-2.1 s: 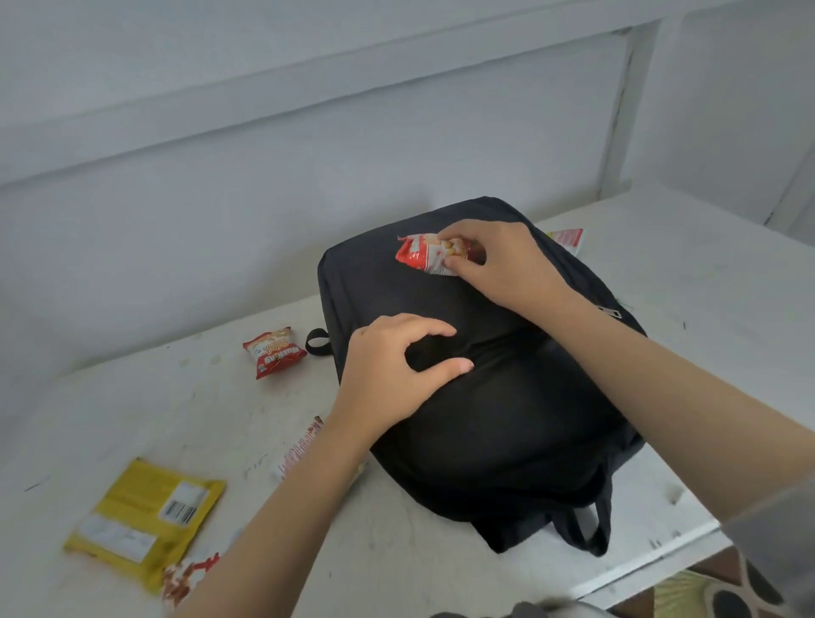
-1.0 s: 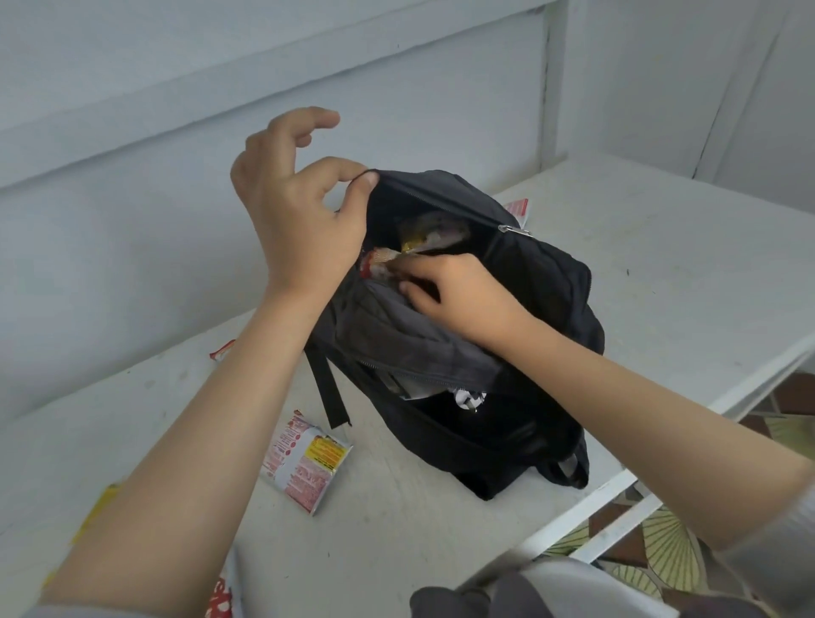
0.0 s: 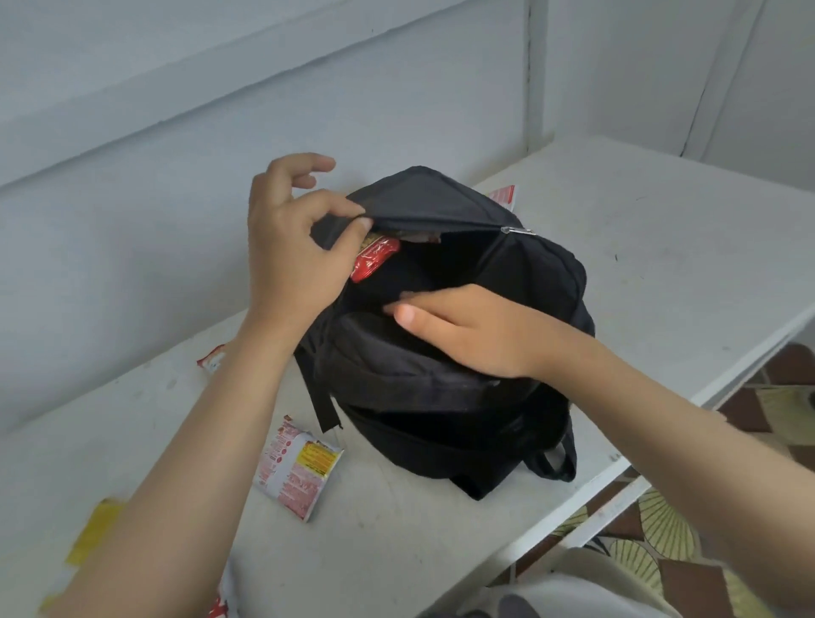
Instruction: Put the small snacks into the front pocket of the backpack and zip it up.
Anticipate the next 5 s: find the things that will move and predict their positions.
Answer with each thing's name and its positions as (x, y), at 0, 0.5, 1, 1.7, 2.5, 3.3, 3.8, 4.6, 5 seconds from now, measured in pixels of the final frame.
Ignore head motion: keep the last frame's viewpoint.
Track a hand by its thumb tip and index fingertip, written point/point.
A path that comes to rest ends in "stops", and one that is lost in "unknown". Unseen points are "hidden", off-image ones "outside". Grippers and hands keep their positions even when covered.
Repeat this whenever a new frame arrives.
pink, white and yellow snack packet: (504, 196) (504, 196) (499, 200) (506, 155) (389, 303) (339, 278) (326, 269) hidden hidden
left hand: (367, 214)/(363, 213) (441, 227)/(445, 218) (460, 262)/(446, 245) (361, 266)/(375, 262) (319, 190)/(308, 203) (320, 211)/(311, 221) (320, 219)/(313, 230) (374, 341)/(376, 319) (222, 507)/(209, 494)
right hand: (396, 306)/(382, 320) (537, 203)/(528, 192) (499, 226)/(506, 218) (537, 175)/(548, 180) (433, 320)/(376, 294) (364, 291)/(353, 283) (343, 304)/(318, 269) (420, 301)/(408, 296) (270, 415)/(254, 400)

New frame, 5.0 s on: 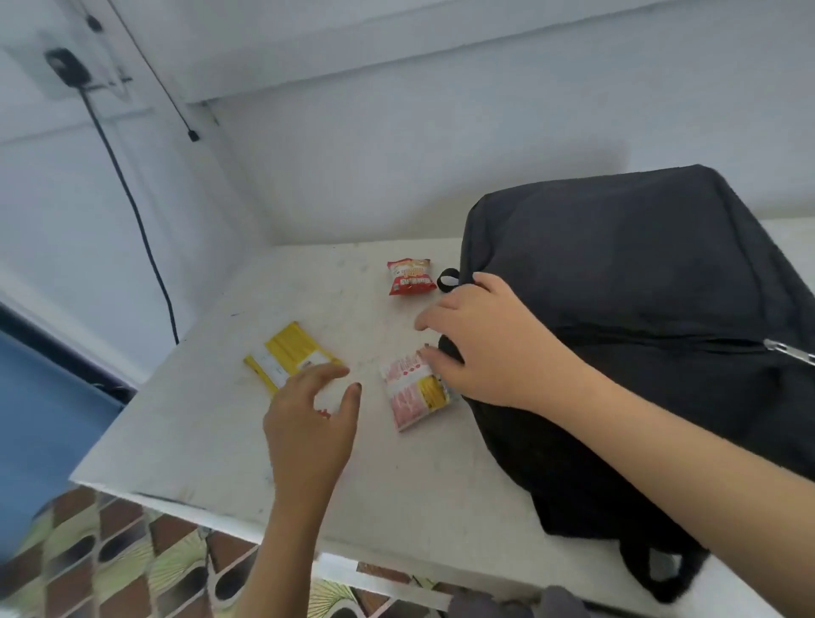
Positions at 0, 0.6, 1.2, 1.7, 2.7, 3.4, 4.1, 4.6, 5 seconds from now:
black backpack: (637, 363) (637, 363) (637, 363) (637, 363) (608, 371) (598, 368) (601, 365) (606, 360) (600, 366)
pink, white and yellow snack packet: (415, 389) (383, 367) (694, 289) (767, 291) (614, 292) (704, 297) (680, 342) stops
white snack packet with red lettering: (315, 431) (321, 406) (591, 216) (615, 239) (688, 206) (688, 206) (627, 220) (674, 231) (654, 309)
left hand: (353, 382)/(350, 367) (338, 424)/(319, 400) (608, 243)/(594, 205) (619, 319)/(617, 310) (674, 186)/(672, 193) (681, 205)/(681, 208) (573, 320)/(580, 305) (609, 321)/(611, 303) (638, 182)/(633, 187)
right hand: (416, 342)/(411, 322) (369, 382)/(359, 339) (684, 308)/(680, 249) (767, 308)/(761, 256) (623, 332)/(641, 302) (633, 319)/(671, 310) (633, 232)/(641, 185) (696, 227)/(692, 205) (690, 343)/(686, 314)

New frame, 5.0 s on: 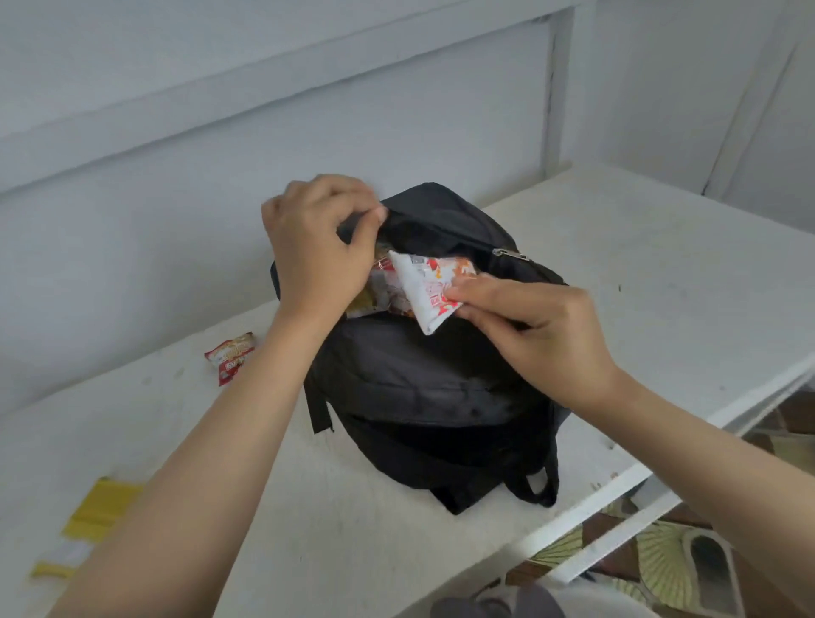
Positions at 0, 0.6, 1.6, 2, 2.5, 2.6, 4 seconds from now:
black backpack: (430, 350) (442, 346) (440, 342) (393, 306) stops
white snack packet with red lettering: (430, 287) (380, 258) hidden hidden hidden hidden hidden
small red snack packet: (232, 357) (232, 357) (232, 357) (232, 357) (223, 360) (220, 358) (474, 182)
yellow snack packet: (89, 525) (89, 525) (89, 525) (89, 525) (86, 535) (88, 535) (393, 214)
left hand: (380, 201)/(380, 206) (363, 180)/(363, 195) (374, 347)/(383, 330) (211, 457)/(210, 438) (177, 504)/(106, 533) (175, 514)/(108, 537) (387, 250)/(402, 221)
right hand: (464, 301)/(453, 282) (386, 282)/(385, 268) (419, 311)/(418, 293) (266, 351)/(286, 348) (217, 390)/(237, 349) (210, 391)/(236, 348) (470, 190)/(484, 164)

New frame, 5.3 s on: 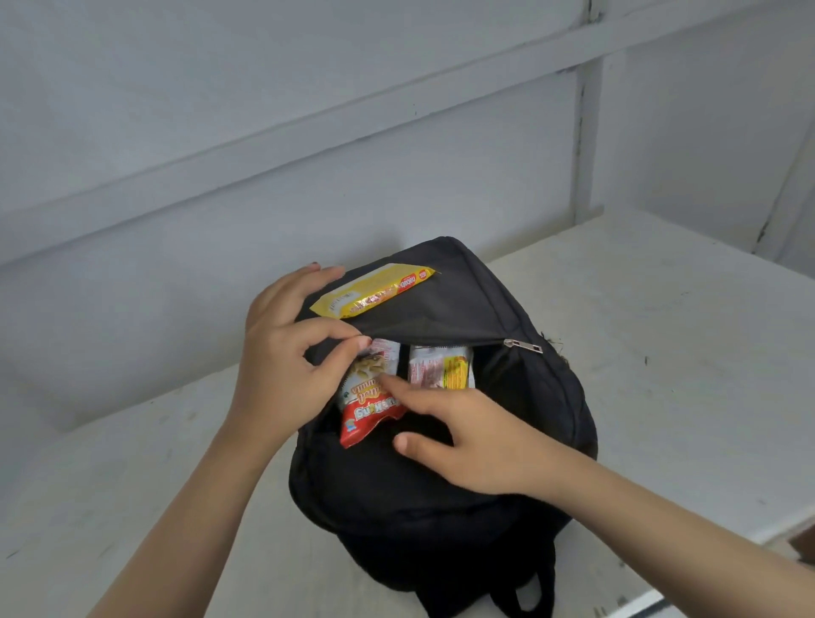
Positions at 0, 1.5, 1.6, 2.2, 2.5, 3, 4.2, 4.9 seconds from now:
black backpack: (442, 427) (438, 422) (436, 424) (437, 436) (431, 430) (430, 428) (422, 420) (427, 417)
small red snack packet: (369, 392) (387, 417) stops
yellow snack packet: (371, 291) (399, 314) (404, 311) (443, 310) (411, 385) (396, 344) (469, 366) hidden
left hand: (368, 332)/(362, 332) (386, 399)/(382, 378) (397, 400)/(387, 373) (368, 286)/(369, 279) (358, 263)/(358, 254) (363, 281)/(359, 271) (390, 374)/(389, 367) (407, 426)/(409, 377)
right hand: (392, 434)/(375, 367) (392, 340)/(418, 288) (403, 331)/(419, 282) (460, 363)/(452, 291) (431, 444)/(419, 370) (387, 385)/(399, 364) (481, 360)/(477, 329) (466, 387)/(493, 314)

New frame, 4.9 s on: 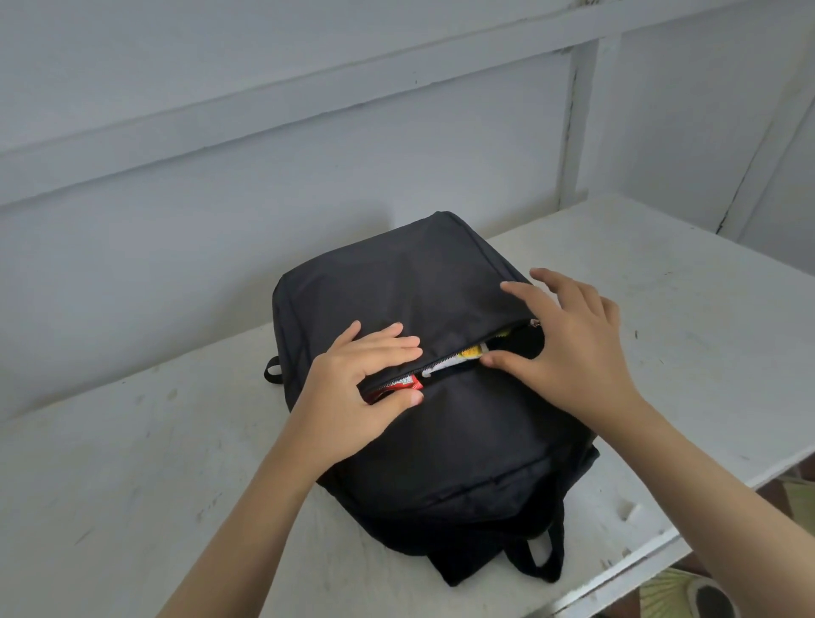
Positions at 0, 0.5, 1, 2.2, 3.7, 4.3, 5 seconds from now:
black backpack: (433, 389) (435, 385) (440, 377) (450, 370) (448, 381) stops
left hand: (424, 393)/(424, 344) (430, 375)/(422, 351) (513, 355)/(522, 349) (519, 354)/(519, 372) (486, 365)/(480, 381) (478, 370)/(484, 402) (445, 396)/(451, 434)
right hand: (479, 355)/(504, 284) (499, 345)/(517, 294) (535, 337)/(540, 332) (528, 331)/(529, 322) (516, 332)/(509, 319) (491, 351)/(481, 339) (452, 377)/(434, 364)

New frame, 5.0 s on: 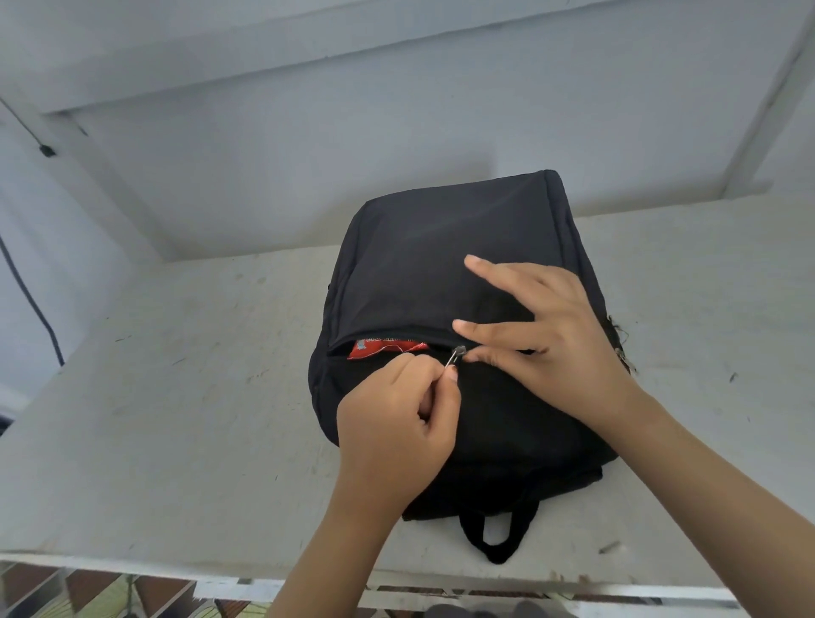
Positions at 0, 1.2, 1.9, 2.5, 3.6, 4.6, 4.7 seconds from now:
black backpack: (465, 350) (468, 349) (477, 345) (483, 347) (481, 349) stops
left hand: (443, 359)/(439, 396) (366, 323)/(373, 284) (502, 351)/(499, 295) (498, 353)/(494, 300) (602, 489)/(611, 535) (480, 536)/(477, 546) (476, 547)/(471, 558)
right hand: (464, 345)/(452, 327) (501, 340)/(496, 301) (627, 379)/(633, 399) (666, 420)/(659, 446) (605, 536)/(624, 563) (600, 479)/(595, 461) (580, 492)/(574, 468)

